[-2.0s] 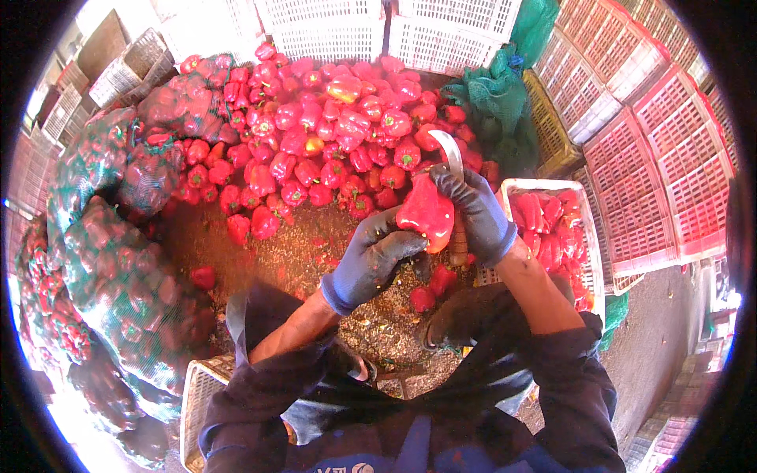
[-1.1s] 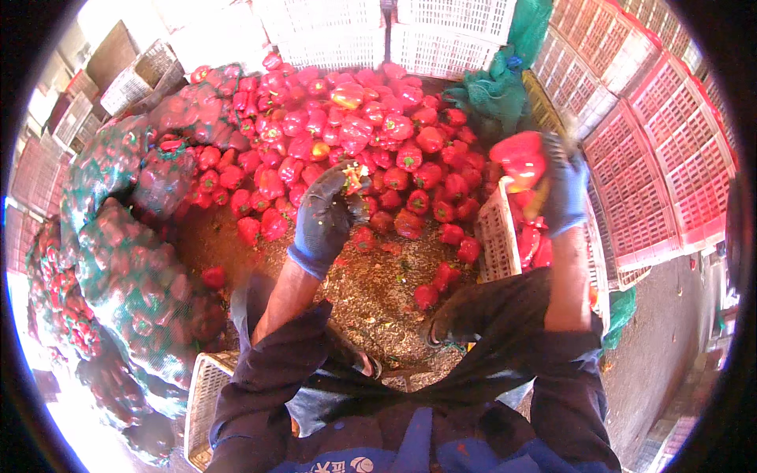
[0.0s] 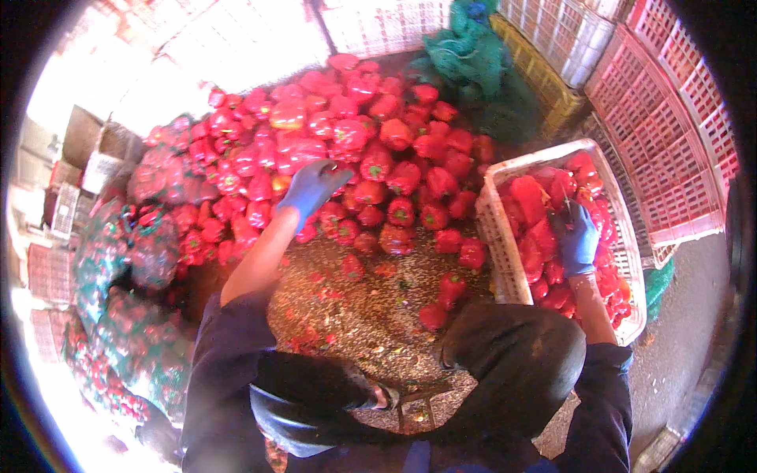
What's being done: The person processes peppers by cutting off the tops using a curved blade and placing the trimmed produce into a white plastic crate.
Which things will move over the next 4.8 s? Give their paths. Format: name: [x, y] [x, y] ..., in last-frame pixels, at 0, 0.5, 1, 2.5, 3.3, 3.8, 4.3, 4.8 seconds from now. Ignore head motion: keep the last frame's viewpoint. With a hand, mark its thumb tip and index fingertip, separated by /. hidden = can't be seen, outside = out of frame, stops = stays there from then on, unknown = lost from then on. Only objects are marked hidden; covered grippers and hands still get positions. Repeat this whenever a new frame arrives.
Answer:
curved knife: [568, 210] [565, 210] [536, 161] [311, 280] [365, 269] [352, 277] [388, 233] [390, 227]
red bell pepper with yellow patch: hidden [373, 187] [275, 228] [287, 309] [321, 329] [323, 295] [309, 297] [341, 286]
left hand: [349, 174]/[334, 166] [385, 186]/[366, 170] [289, 270]/[262, 174] [270, 332]/[280, 253] [288, 355]/[314, 277] [309, 278]/[326, 269] [312, 302]/[297, 244] [342, 352]/[308, 248]
right hand: [556, 215]/[569, 203] [552, 215]/[561, 203] [526, 188]/[522, 167] [302, 340]/[290, 251] [346, 327]/[331, 275] [334, 318]/[329, 257] [350, 282]/[368, 200] [345, 291]/[374, 187]

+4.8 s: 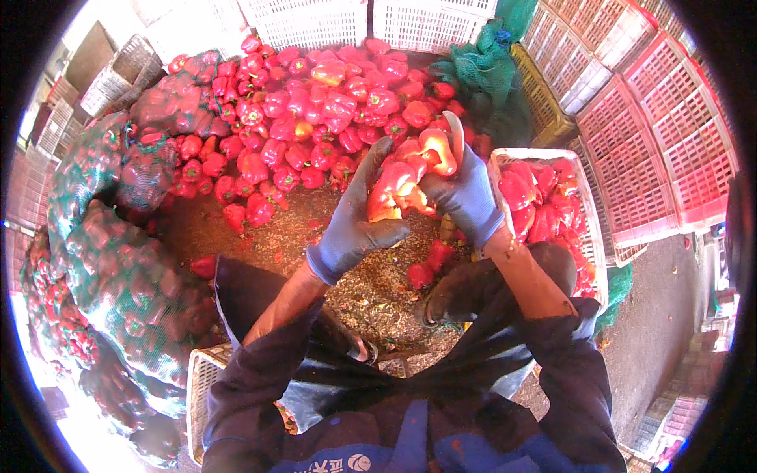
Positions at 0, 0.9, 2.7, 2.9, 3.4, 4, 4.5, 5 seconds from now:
curved knife: [457, 140] [489, 104] [573, 261] [572, 261] [570, 276] [570, 273] [504, 159] [363, 168]
red bell pepper with yellow patch: [409, 175] [470, 130] hidden hidden hidden hidden hidden hidden
orange-red bell pepper: hidden hidden hidden hidden hidden [398, 154] [363, 149] [298, 149]
pepper core: hidden [360, 155] [188, 253] [186, 369] hidden hidden hidden hidden
left hand: [409, 223]/[385, 144] [343, 157]/[352, 147] [197, 258]/[197, 244] [195, 368]/[185, 358] [359, 157]/[354, 135] [409, 171]/[397, 141] [391, 186]/[349, 121] [314, 166]/[285, 128]
right hand: [414, 178]/[444, 116] [482, 151]/[516, 105] [561, 265]/[566, 267] [561, 268]/[566, 268] [563, 278]/[566, 272] [564, 274]/[565, 271] [496, 192]/[503, 138] [358, 209]/[361, 135]

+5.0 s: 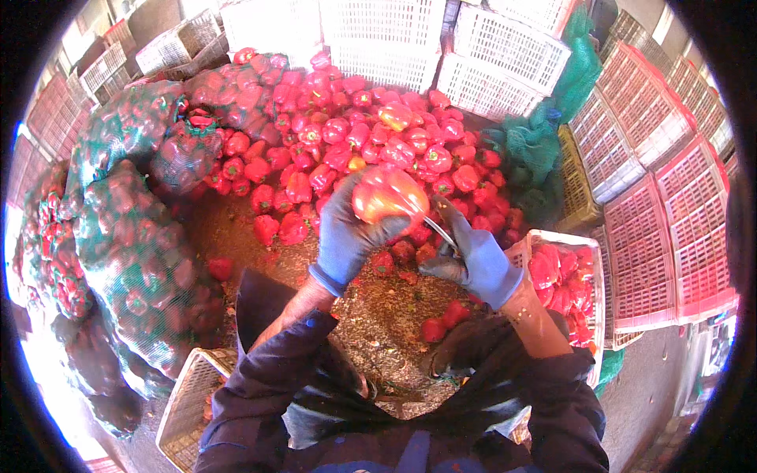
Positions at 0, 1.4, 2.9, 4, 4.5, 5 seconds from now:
curved knife: [439, 231] [490, 205] [494, 214] [478, 204] [552, 196] [538, 200]
orange-red bell pepper: [389, 197] [440, 226] [443, 233] [445, 225] [512, 210] [614, 307]
pepper core: hidden hidden hidden hidden [340, 212] [342, 194]
left hand: [404, 220]/[378, 172] [423, 221]/[429, 221] [404, 206]/[387, 168] [428, 245]/[427, 181] [340, 189]/[346, 171] [307, 172]/[352, 164]
right hand: [426, 267]/[443, 198] [456, 238]/[462, 203] [471, 238]/[475, 204] [447, 235]/[464, 199] [517, 213]/[548, 176] [611, 312]/[628, 305]

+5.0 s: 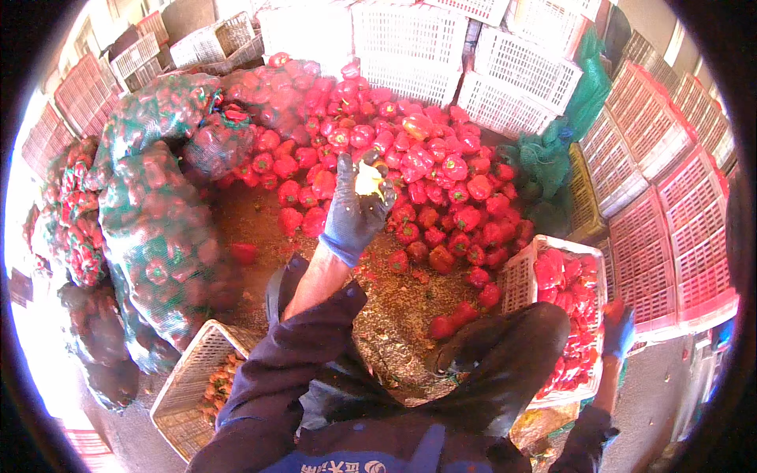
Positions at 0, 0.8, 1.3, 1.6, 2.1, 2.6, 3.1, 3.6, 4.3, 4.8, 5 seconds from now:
curved knife: [535, 196] [503, 196] [399, 203] [398, 206] [564, 170] [543, 173] [525, 176] [462, 213] [426, 167] [446, 176] [434, 196]
red bell pepper with orange patch: hidden hidden hidden hidden hidden hidden hidden [458, 218] [415, 185] [396, 188] [403, 193]
pepper core: [369, 181] [369, 233] [346, 234] [331, 235] [199, 396] hidden hidden hidden hidden hidden hidden
left hand: [341, 159]/[379, 157] [332, 217]/[367, 225] [344, 208]/[357, 203] [346, 229]/[327, 223] [187, 382]/[185, 380] [150, 279]/[154, 263] [411, 185]/[417, 187] [361, 193]/[369, 195] [397, 184]/[407, 188] [410, 208]/[395, 167] [418, 214]/[394, 173]
right hand: [609, 315]/[626, 309] [472, 223]/[474, 206] [386, 226]/[386, 218] [376, 234]/[376, 238] [543, 183]/[542, 171] [619, 292]/[631, 288] [512, 194]/[514, 188] [458, 232]/[468, 204] [421, 209]/[426, 146] [428, 218]/[453, 160] [419, 233]/[442, 169]

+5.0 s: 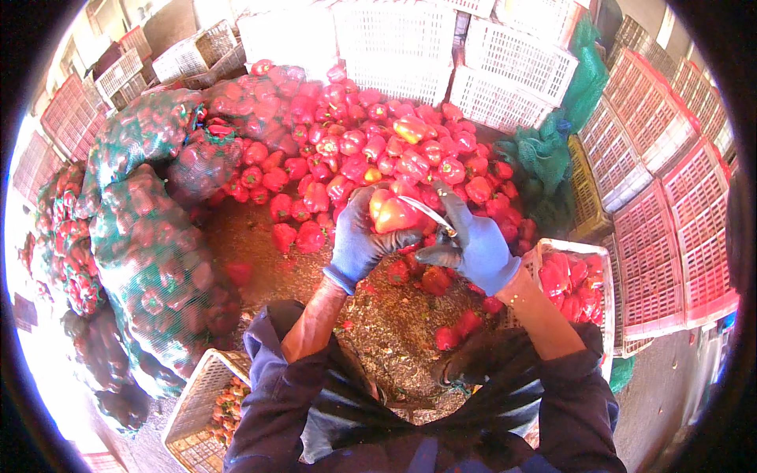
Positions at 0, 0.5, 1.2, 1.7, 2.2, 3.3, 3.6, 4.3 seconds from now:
curved knife: [434, 216] [430, 226] [451, 204] [462, 199] [463, 201] [463, 193] [513, 175] [658, 245]
red bell pepper with orange patch: [400, 213] [386, 202] [424, 226] [423, 247] [427, 228] [430, 229] [457, 218] [628, 257]
pepper core: hidden hidden hidden hidden hidden hidden [408, 250] [355, 215]
left hand: [417, 237]/[388, 189] [382, 199]/[380, 184] [431, 239]/[421, 205] [408, 250]/[422, 222] [413, 223]/[422, 233] [411, 227]/[398, 205] [410, 237]/[405, 192] [359, 205]/[367, 194]
right hand: [419, 259]/[441, 185] [419, 264]/[441, 198] [427, 249]/[438, 191] [443, 249]/[440, 216] [444, 237]/[450, 202] [450, 229]/[454, 194] [486, 206]/[492, 181] [642, 268]/[657, 251]

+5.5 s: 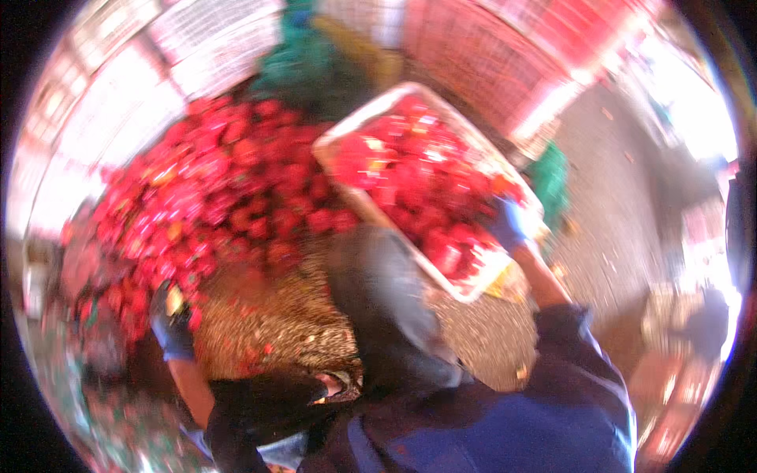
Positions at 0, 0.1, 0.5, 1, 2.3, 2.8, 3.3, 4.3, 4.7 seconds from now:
curved knife: hidden hidden hidden [501, 105] [204, 179] [182, 197] [189, 253] [194, 234] [210, 227]
red bell pepper with green stem: hidden hidden hidden hidden [191, 209] [150, 269] [154, 270] [197, 268] [214, 275]
pepper core: [175, 302] [173, 292] [184, 438] hidden hidden hidden hidden hidden hidden
left hand: [177, 291]/[172, 278] [171, 293]/[163, 280] [175, 436]/[168, 426] [173, 420]/[166, 414] [210, 237]/[178, 181] [189, 287]/[130, 248] [188, 282]/[129, 259] [209, 281]/[182, 245] [216, 296]/[202, 254]
right hand: [482, 217]/[486, 206] [492, 217]/[492, 210] [505, 207]/[507, 199] [488, 121]/[477, 113] [201, 196]/[206, 178] [180, 245]/[188, 199] [204, 298]/[179, 223] [212, 289]/[183, 234] [231, 272]/[205, 248]

